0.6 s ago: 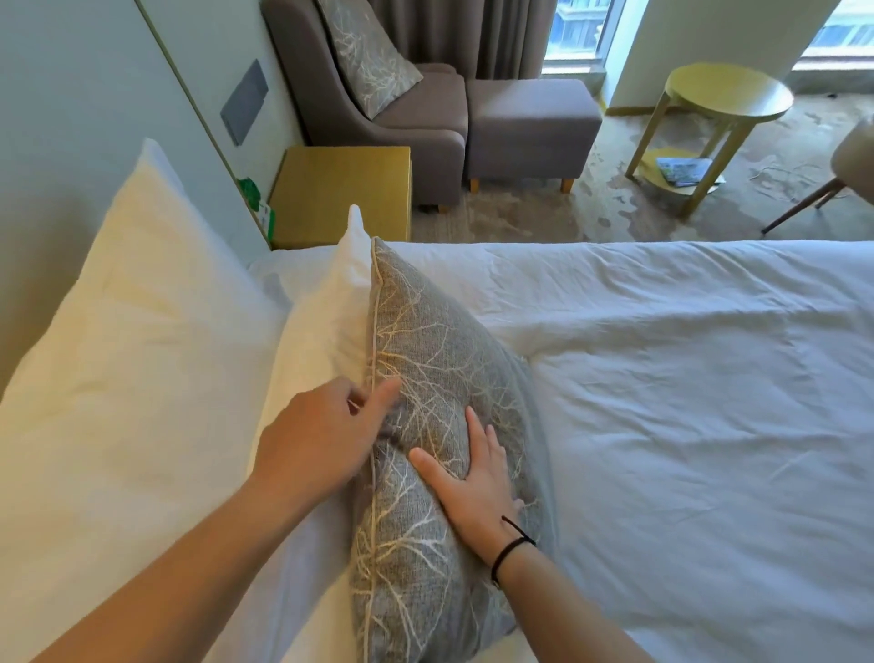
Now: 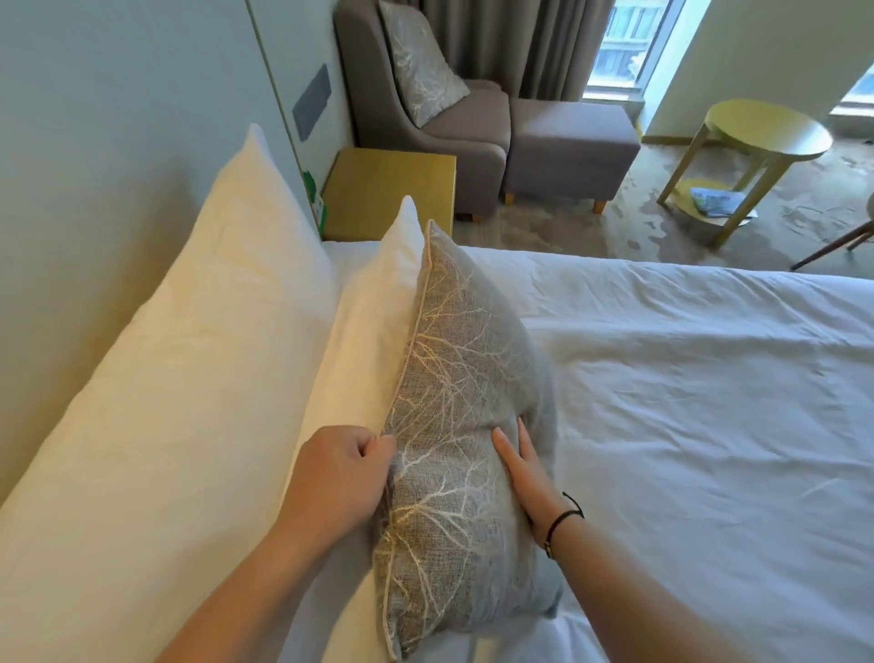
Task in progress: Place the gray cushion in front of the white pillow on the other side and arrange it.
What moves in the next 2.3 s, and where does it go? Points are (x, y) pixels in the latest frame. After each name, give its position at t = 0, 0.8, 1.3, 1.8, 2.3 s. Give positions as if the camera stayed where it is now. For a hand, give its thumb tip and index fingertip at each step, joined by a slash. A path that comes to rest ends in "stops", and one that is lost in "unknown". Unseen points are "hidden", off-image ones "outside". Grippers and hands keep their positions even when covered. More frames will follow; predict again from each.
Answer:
gray cushion with branch pattern: (467, 431) (456, 407) (473, 458) (471, 471) (511, 494)
white pillow: (355, 403) (355, 403) (322, 595) (302, 638) (340, 636)
left hand: (388, 438)/(358, 472) (322, 646)/(256, 584) outside outside outside
right hand: (490, 426)/(512, 412) (454, 426)/(492, 406) (368, 575)/(458, 458) (360, 606)/(441, 466) outside/(482, 534)

